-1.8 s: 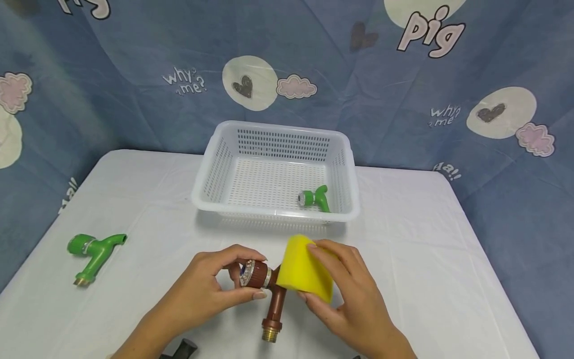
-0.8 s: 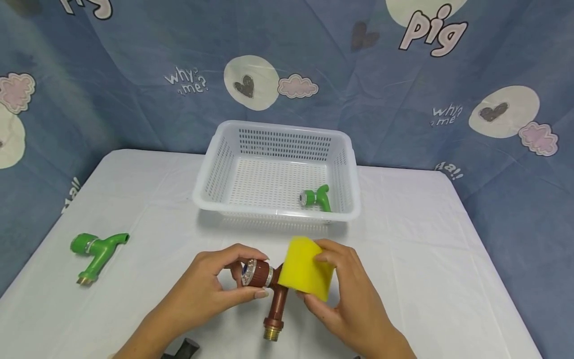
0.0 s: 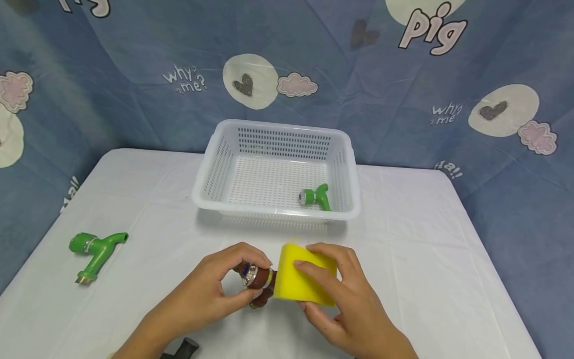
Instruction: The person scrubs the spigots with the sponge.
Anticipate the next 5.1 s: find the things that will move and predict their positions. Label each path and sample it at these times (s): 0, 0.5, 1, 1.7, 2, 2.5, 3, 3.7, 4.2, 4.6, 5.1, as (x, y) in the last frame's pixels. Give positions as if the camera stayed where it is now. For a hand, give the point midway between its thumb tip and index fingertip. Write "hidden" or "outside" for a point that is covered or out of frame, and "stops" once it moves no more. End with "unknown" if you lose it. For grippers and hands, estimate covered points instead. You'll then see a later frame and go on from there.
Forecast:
brown spigot: (266, 283) (271, 270) (270, 275) (276, 280) (275, 280) (277, 283) (276, 283) (275, 281) stops
yellow sponge: (304, 274) (328, 257) (313, 268) (316, 257) (308, 269) (309, 265) (308, 270) (304, 270) (313, 258) (303, 270) (302, 271)
right hand: (292, 280) (313, 261) (299, 273) (303, 260) (296, 273) (297, 270) (296, 273) (293, 271) (303, 260) (293, 273) (292, 274)

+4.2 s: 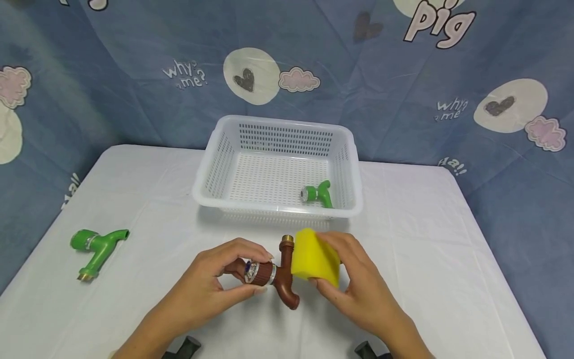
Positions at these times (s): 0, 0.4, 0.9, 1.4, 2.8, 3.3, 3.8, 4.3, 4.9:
yellow sponge: (315, 256) (305, 268) (304, 270) (315, 258) (319, 251) (316, 260) (312, 263) (324, 251) (314, 257)
right hand: (305, 258) (295, 271) (294, 273) (304, 260) (306, 254) (301, 264) (306, 263) (315, 254) (301, 261)

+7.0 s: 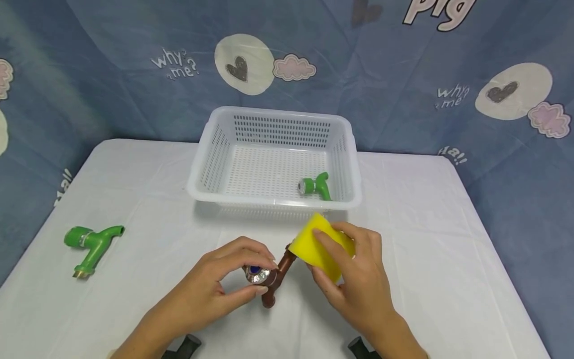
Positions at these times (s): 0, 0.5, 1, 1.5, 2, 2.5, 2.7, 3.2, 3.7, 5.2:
brown spigot: (273, 276) (272, 275) (269, 268) (266, 264) (267, 265) (267, 265) (266, 264) (266, 262) stops
yellow sponge: (320, 247) (318, 249) (319, 246) (318, 243) (319, 246) (310, 252) (323, 242) (321, 247) (322, 245) (308, 259)
left hand: (263, 280) (260, 274) (250, 261) (240, 256) (241, 255) (242, 255) (240, 253) stops
right hand: (307, 247) (305, 251) (311, 245) (313, 247) (311, 251) (303, 260) (314, 248) (309, 255) (310, 253) (307, 260)

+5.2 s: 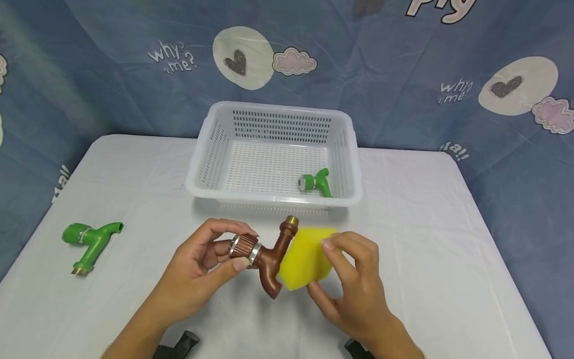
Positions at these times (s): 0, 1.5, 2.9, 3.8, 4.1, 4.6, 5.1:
yellow sponge: (308, 257) (310, 258) (310, 254) (300, 298) (302, 275) (295, 291) (289, 302)
left hand: (239, 248) (242, 250) (245, 255) (251, 257) (252, 260) (249, 255) (247, 251)
right hand: (307, 258) (306, 257) (302, 255) (284, 300) (285, 285) (275, 302) (271, 308)

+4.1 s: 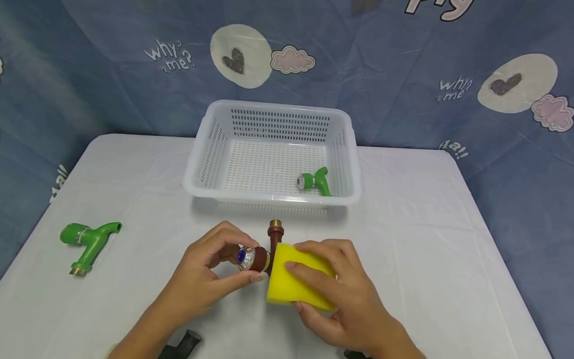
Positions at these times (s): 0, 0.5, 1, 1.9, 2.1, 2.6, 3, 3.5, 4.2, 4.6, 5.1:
brown spigot: (265, 258) (263, 251) (262, 250) (265, 253) (266, 256) (269, 260) (271, 263) (272, 268) stops
yellow sponge: (300, 275) (293, 290) (287, 302) (302, 266) (303, 260) (303, 266) (315, 254) (309, 259) (312, 256) (310, 258) (324, 243)
left hand: (250, 259) (247, 255) (245, 251) (244, 250) (245, 254) (249, 258) (248, 258) (251, 262) stops
right hand: (283, 285) (274, 302) (270, 308) (292, 271) (293, 265) (295, 268) (305, 258) (300, 264) (302, 261) (303, 262) (312, 250)

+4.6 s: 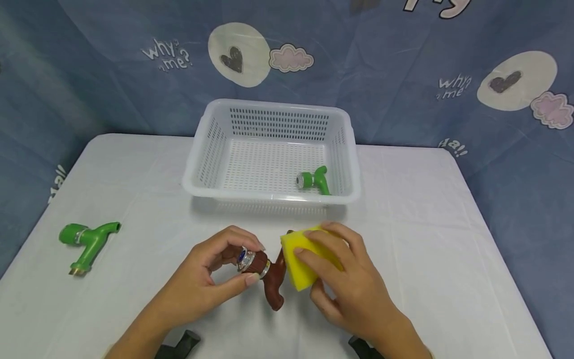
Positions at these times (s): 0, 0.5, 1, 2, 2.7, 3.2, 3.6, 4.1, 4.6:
yellow sponge: (309, 257) (323, 243) (324, 242) (321, 245) (321, 244) (316, 246) (320, 242) (321, 240) (316, 243)
left hand: (250, 261) (249, 265) (254, 273) (254, 276) stops
right hand: (302, 261) (311, 249) (310, 249) (313, 248) (311, 242) (306, 243) (310, 240) (310, 238) (306, 241)

